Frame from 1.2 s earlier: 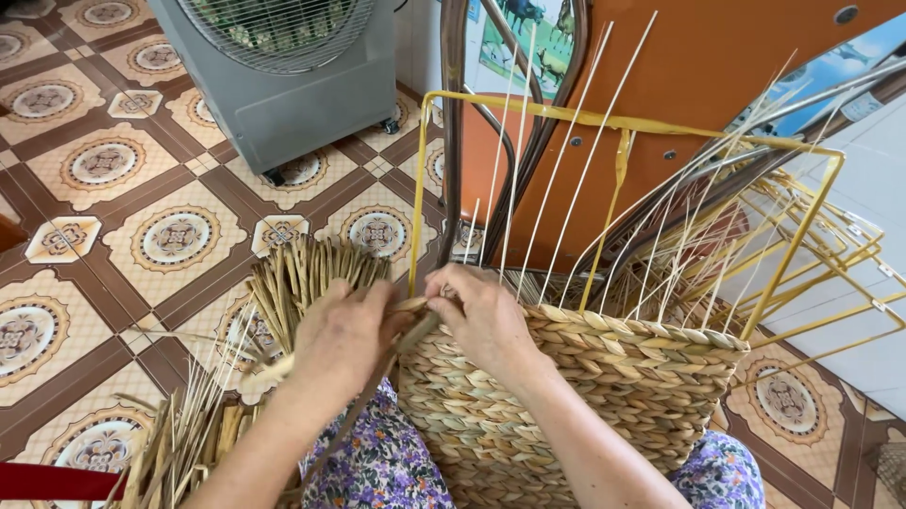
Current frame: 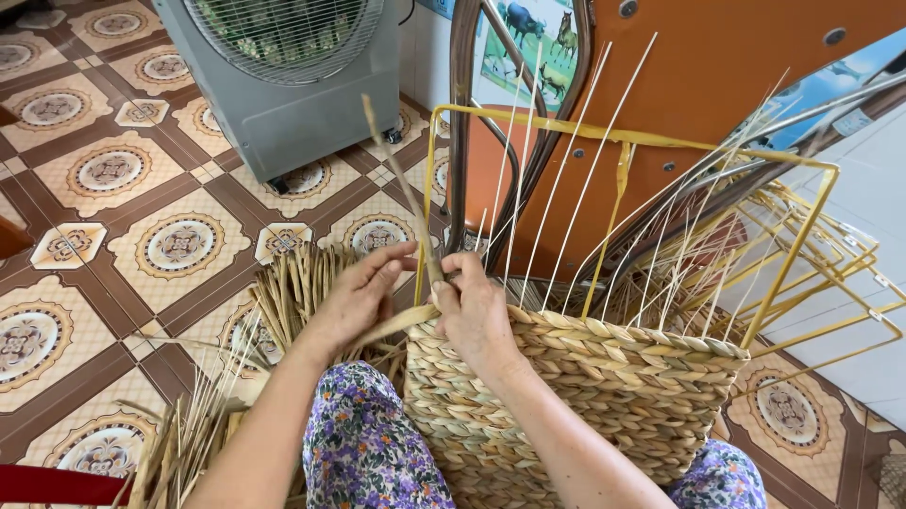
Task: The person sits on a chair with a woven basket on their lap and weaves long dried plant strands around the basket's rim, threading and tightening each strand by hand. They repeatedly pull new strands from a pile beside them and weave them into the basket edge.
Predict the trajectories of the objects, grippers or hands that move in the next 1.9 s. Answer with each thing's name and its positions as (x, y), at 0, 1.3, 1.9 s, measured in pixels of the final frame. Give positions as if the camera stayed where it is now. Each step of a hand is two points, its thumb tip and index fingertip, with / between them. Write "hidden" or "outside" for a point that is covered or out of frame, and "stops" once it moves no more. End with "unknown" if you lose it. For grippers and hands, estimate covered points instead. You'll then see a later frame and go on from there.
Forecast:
pale flat dried plant strand: (385, 328) (312, 311) (330, 314)
brown dried plant strand: (408, 195) (303, 294) (440, 254)
left hand: (401, 267)/(413, 246) (400, 315)/(390, 304) (415, 307)/(426, 290)
right hand: (439, 283)/(442, 274) (390, 302)/(391, 287) (453, 306)/(461, 271)

